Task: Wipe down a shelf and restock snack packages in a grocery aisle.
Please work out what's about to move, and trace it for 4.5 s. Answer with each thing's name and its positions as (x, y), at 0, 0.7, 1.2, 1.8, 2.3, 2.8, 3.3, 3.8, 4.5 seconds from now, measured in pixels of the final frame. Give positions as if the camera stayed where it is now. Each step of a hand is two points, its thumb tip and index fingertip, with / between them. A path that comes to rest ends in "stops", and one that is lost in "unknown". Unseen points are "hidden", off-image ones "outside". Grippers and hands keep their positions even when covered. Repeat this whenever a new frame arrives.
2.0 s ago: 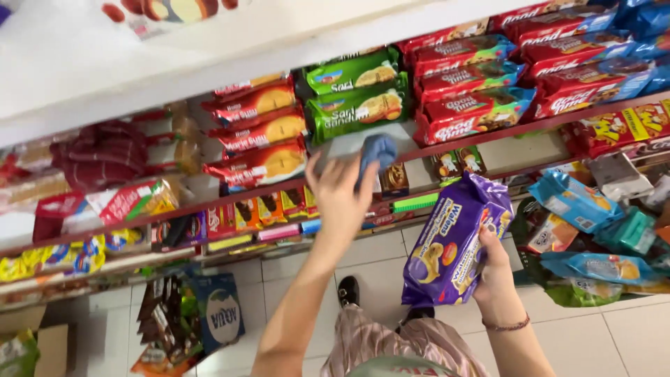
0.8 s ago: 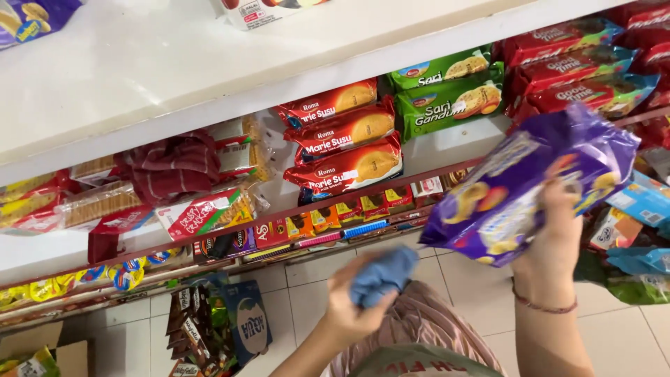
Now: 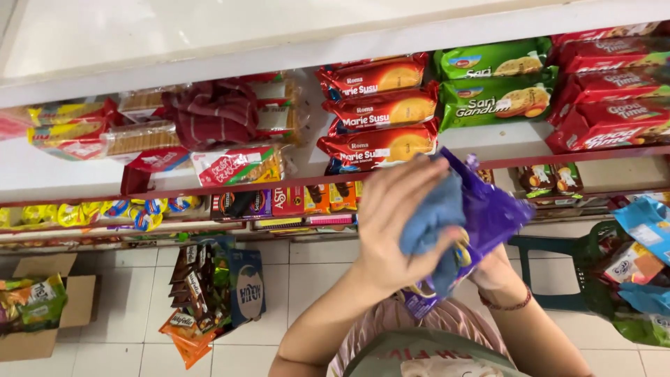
purple Walens blueberry snack pack: (476, 225) (497, 176) (483, 205) (491, 242) (451, 212) (471, 192) (458, 177) (469, 234) (525, 180)
blue cloth: (434, 222) (463, 258) (386, 245) (402, 255) (389, 219) (419, 258) (422, 195) (434, 227) (426, 279)
left hand: (457, 223)/(430, 168) (474, 309)/(492, 267) (375, 230)/(397, 214) (400, 225)/(426, 229) (415, 272)/(351, 177) (424, 301)/(435, 259) (448, 246)/(423, 174) (450, 251)/(444, 196) (433, 305)/(451, 288)
right hand: (470, 248)/(447, 198) (532, 199)/(494, 158) (530, 244)/(505, 158) (489, 225)/(462, 186) (473, 238)/(452, 188) (497, 208)/(467, 176) (442, 229)/(458, 182) (477, 236)/(441, 207) (591, 180)/(546, 146)

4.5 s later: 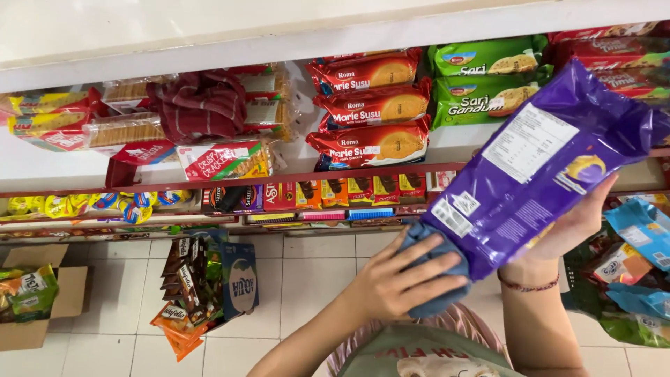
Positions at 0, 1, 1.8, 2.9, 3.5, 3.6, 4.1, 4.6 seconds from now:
purple Walens blueberry snack pack: (539, 168) (524, 195) (495, 190) (545, 244) (411, 250) (402, 243) (426, 184) (325, 276)
blue cloth: (434, 269) (398, 240) (432, 241) (501, 137) (499, 150) stops
red striped cloth: (201, 106) (201, 106) (201, 106) (201, 106) (243, 114) (233, 117) (267, 197) (234, 179)
left hand: (444, 296)/(463, 278) (413, 243)/(412, 211) (444, 276)/(458, 234) (488, 180)/(495, 140) (254, 134)/(239, 96) (245, 140)/(230, 103) (302, 268)/(286, 210) (270, 231)/(260, 170)
right hand: (609, 167)/(562, 132) (524, 218)/(537, 144) (503, 210)/(472, 178) (623, 230)/(572, 204) (453, 214)/(421, 209) (439, 221)/(414, 214) (403, 230)/(370, 205) (335, 234)/(336, 195)

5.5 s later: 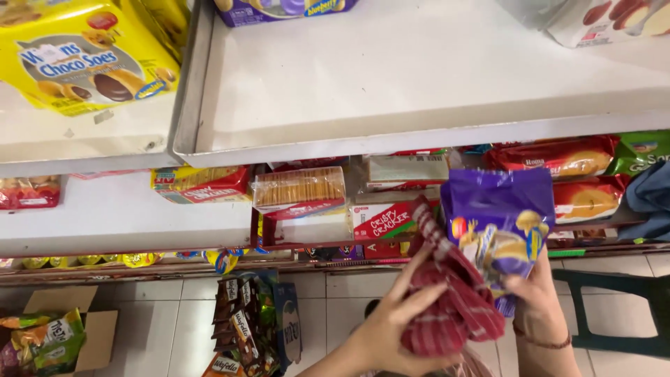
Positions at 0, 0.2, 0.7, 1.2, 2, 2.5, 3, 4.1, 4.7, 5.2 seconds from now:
purple Walens blueberry snack pack: (497, 230) (478, 273) (511, 268) (468, 228) (557, 223) (591, 253) (638, 244) (571, 233) (541, 214) (535, 204)
red striped cloth: (448, 293) (424, 254) (440, 304) (436, 283) (488, 302) (499, 301) (550, 342) (455, 175) stops
black barcode scanner: hidden hidden hidden hidden hidden hidden hidden hidden (366, 280) (422, 319)
left hand: (453, 359)/(443, 286) (436, 320)/(411, 237) outside/(455, 292) (460, 329)/(425, 276) (475, 336)/(461, 278) (494, 291)/(482, 264) (523, 341)/(511, 307) (357, 235)/(341, 221) (360, 302)/(350, 284) outside/(402, 323)
right hand: (513, 274)/(511, 221) (475, 295)/(479, 251) (508, 278)/(478, 240) (495, 288)/(480, 240) (535, 272)/(505, 239) (586, 297)/(546, 257) outside/(626, 226) (600, 258)/(579, 227) (553, 243)/(564, 209) (546, 236)/(551, 202)

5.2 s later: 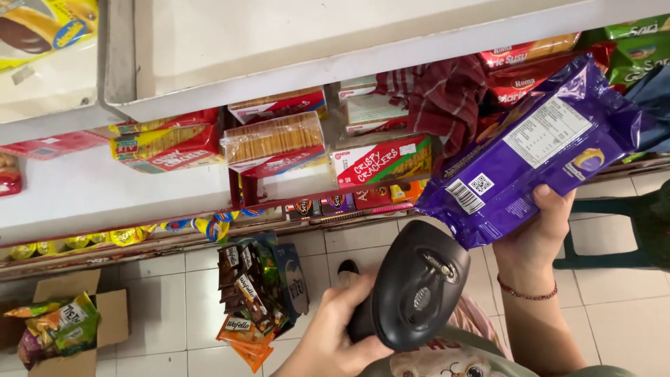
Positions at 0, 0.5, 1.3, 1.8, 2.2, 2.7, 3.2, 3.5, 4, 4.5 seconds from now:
purple Walens blueberry snack pack: (529, 155) (531, 153) (522, 196) (495, 236) (330, 205) outside outside outside outside outside
black barcode scanner: (414, 288) (406, 292) (395, 116) (359, 136) stops
left hand: (401, 345)/(395, 290) (395, 347)/(393, 294) (384, 148)/(365, 97) (345, 229)/(394, 207) (205, 269)/(168, 171) outside outside outside outside (481, 321)/(498, 305)
right hand: (541, 188)/(545, 151) (544, 185)/(547, 150) (558, 235)/(541, 186) (414, 262)/(414, 243) (454, 153)/(436, 147) outside outside outside outside (602, 318)/(666, 295)

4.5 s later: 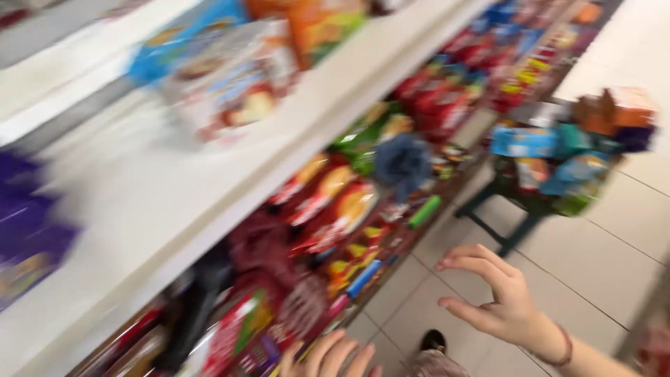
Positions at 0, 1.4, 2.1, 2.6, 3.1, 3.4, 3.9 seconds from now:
orange snack pack: (628, 107) (632, 82) (609, 82) (538, 121) stops
purple Walens blueberry snack pack: (633, 138) (633, 138) (615, 137) (593, 139) (610, 143) (649, 115) (661, 110)
left hand: (396, 362)/(390, 344) (614, 125)/(615, 83) (574, 109)/(578, 105) (518, 138)/(519, 137) (531, 133)/(532, 116) (588, 108)/(572, 104) (642, 91)/(619, 86)
right hand: (440, 307)/(446, 270) (637, 142)/(662, 139) (628, 136)/(648, 146) (614, 133)/(619, 141) (632, 140)/(622, 142) (663, 125)/outside outside

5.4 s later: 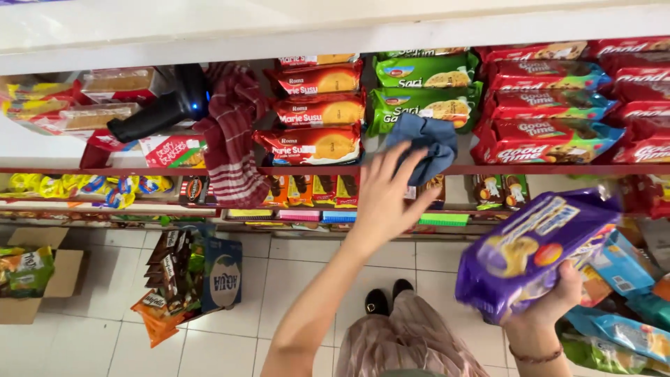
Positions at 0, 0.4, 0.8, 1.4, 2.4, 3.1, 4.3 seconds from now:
blue cloth: (424, 145) (442, 132) (362, 183) (204, 195) (209, 157) (224, 161) (271, 232)
purple Walens blueberry snack pack: (534, 251) (492, 231) (441, 220) (345, 219) (302, 168) (330, 208) (337, 215)
left hand: (433, 194)/(418, 156) (442, 170)/(428, 155) (375, 215)/(359, 159) (213, 226)/(191, 160) (232, 196)/(192, 131) (251, 197)/(223, 151) (271, 202)/(296, 193)
right hand: (563, 264)/(543, 229) (523, 232)/(509, 206) (454, 218)/(443, 199) (344, 218)/(336, 209) (288, 198)/(324, 152) (328, 215)/(331, 162) (352, 188)/(337, 162)

